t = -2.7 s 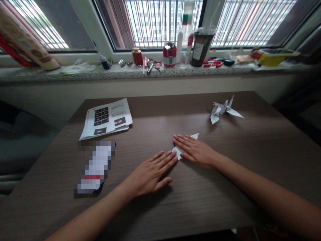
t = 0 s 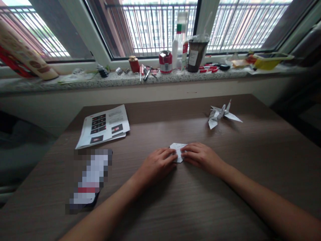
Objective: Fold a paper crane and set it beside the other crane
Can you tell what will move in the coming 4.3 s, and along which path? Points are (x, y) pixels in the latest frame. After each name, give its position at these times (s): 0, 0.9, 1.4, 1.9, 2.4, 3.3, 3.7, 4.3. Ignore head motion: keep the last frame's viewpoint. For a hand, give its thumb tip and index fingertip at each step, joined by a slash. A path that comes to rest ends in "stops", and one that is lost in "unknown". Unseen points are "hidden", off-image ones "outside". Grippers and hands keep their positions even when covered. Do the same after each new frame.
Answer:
left hand: (175, 165)/(179, 157) (175, 162)/(176, 161) (176, 157)/(174, 159) (176, 156)/(175, 156) (173, 162)/(175, 161) (173, 166)/(179, 158) (172, 168)/(179, 158) (165, 174)/(176, 163)
right hand: (185, 160)/(182, 157) (183, 160)/(182, 159) (182, 156)/(182, 156) (184, 158)/(179, 155) (185, 159)/(178, 156) (187, 163)/(178, 157) (188, 165)/(178, 158) (189, 165)/(178, 157)

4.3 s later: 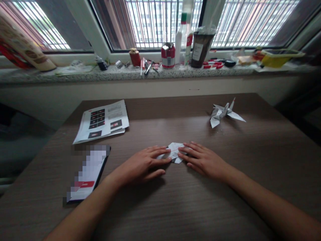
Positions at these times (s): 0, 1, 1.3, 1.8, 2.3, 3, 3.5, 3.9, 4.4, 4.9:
left hand: (163, 172)/(175, 161) (175, 185)/(182, 165) (174, 184)/(182, 165) (174, 180)/(180, 161) (174, 177)/(179, 161) (174, 185)/(182, 168) (176, 179)/(181, 160) (172, 168)/(178, 158) (170, 167)/(176, 158) (171, 164)/(176, 158)
right hand: (188, 164)/(177, 155) (186, 154)/(178, 146) (185, 149)/(177, 140) (182, 153)/(182, 153) (181, 163)/(183, 160) (181, 139)/(182, 140) (184, 145)/(183, 146) (182, 161)/(174, 153) (185, 160)/(174, 155) (180, 161)/(176, 157)

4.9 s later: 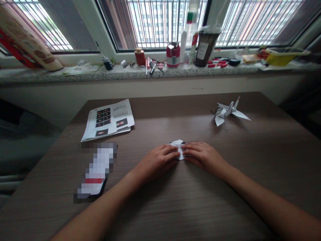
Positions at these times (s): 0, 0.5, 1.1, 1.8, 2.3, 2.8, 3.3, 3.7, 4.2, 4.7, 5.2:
left hand: (177, 162)/(182, 155) (176, 157)/(179, 156) (178, 155)/(179, 155) (179, 157)/(180, 157) (179, 151)/(177, 153) (178, 152)/(178, 152) (176, 160)/(181, 154) (175, 161)/(181, 154) (176, 160)/(181, 154) (170, 163)/(178, 156) (166, 162)/(172, 158)
right hand: (186, 158)/(182, 154) (186, 159)/(183, 156) (185, 154)/(185, 154) (186, 157)/(185, 157) (184, 152)/(183, 151) (187, 156)/(180, 153) (188, 157)/(180, 153) (188, 157)/(180, 153) (189, 160)/(180, 153) stops

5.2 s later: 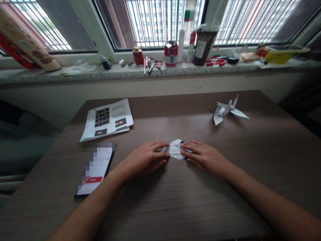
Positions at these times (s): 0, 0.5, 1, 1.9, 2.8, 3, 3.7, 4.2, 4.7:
left hand: (164, 161)/(171, 157) (176, 177)/(184, 162) (177, 176)/(184, 158) (180, 176)/(184, 156) (177, 174)/(181, 156) (178, 174)/(182, 155) (180, 175)/(183, 155) stops
right hand: (189, 160)/(180, 153) (189, 158)/(180, 147) (191, 147)/(182, 137) (189, 152)/(179, 145) (190, 156)/(180, 152) (190, 156)/(181, 151) (189, 152)/(180, 144) (187, 147)/(179, 138) (183, 147)/(176, 134)

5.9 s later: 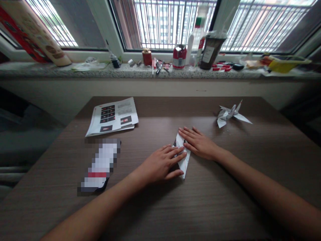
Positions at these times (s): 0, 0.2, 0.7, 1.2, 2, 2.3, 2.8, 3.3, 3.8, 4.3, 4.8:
partly folded white origami paper: (183, 153) (182, 152) (179, 145) (180, 145) stops
left hand: (183, 174)/(188, 154) (183, 173)/(188, 154) (181, 167)/(183, 152) (179, 164)/(182, 153) (176, 156)/(179, 152) (175, 155)/(179, 152) (173, 154)/(178, 150) (172, 148)/(173, 144) (175, 153)/(180, 148) (176, 156)/(182, 150) (177, 156)/(181, 151)
right hand: (184, 146)/(178, 132) (184, 145)/(178, 132) (191, 145)/(185, 135) (192, 150)/(186, 141) (191, 154)/(183, 148) (191, 154)/(185, 149) (193, 151)/(186, 148) (196, 145)/(192, 145) (194, 143)/(191, 143) (191, 149)/(186, 145) (190, 154)/(185, 151)

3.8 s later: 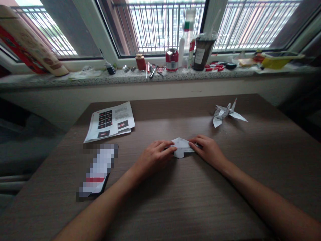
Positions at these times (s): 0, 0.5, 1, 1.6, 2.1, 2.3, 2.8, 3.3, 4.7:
left hand: (171, 155)/(176, 149) (173, 158)/(179, 152) (174, 158)/(178, 153) (175, 155)/(177, 153) (177, 153)/(176, 153) (176, 151)/(176, 152) (176, 148)/(175, 152) stops
right hand: (190, 144)/(188, 144) (188, 150)/(183, 146) (187, 155)/(182, 152) (186, 155)/(183, 154) (185, 152)/(184, 152) (185, 151)/(184, 152) (185, 150)/(186, 152) (185, 153)/(183, 153) (187, 156)/(180, 152)

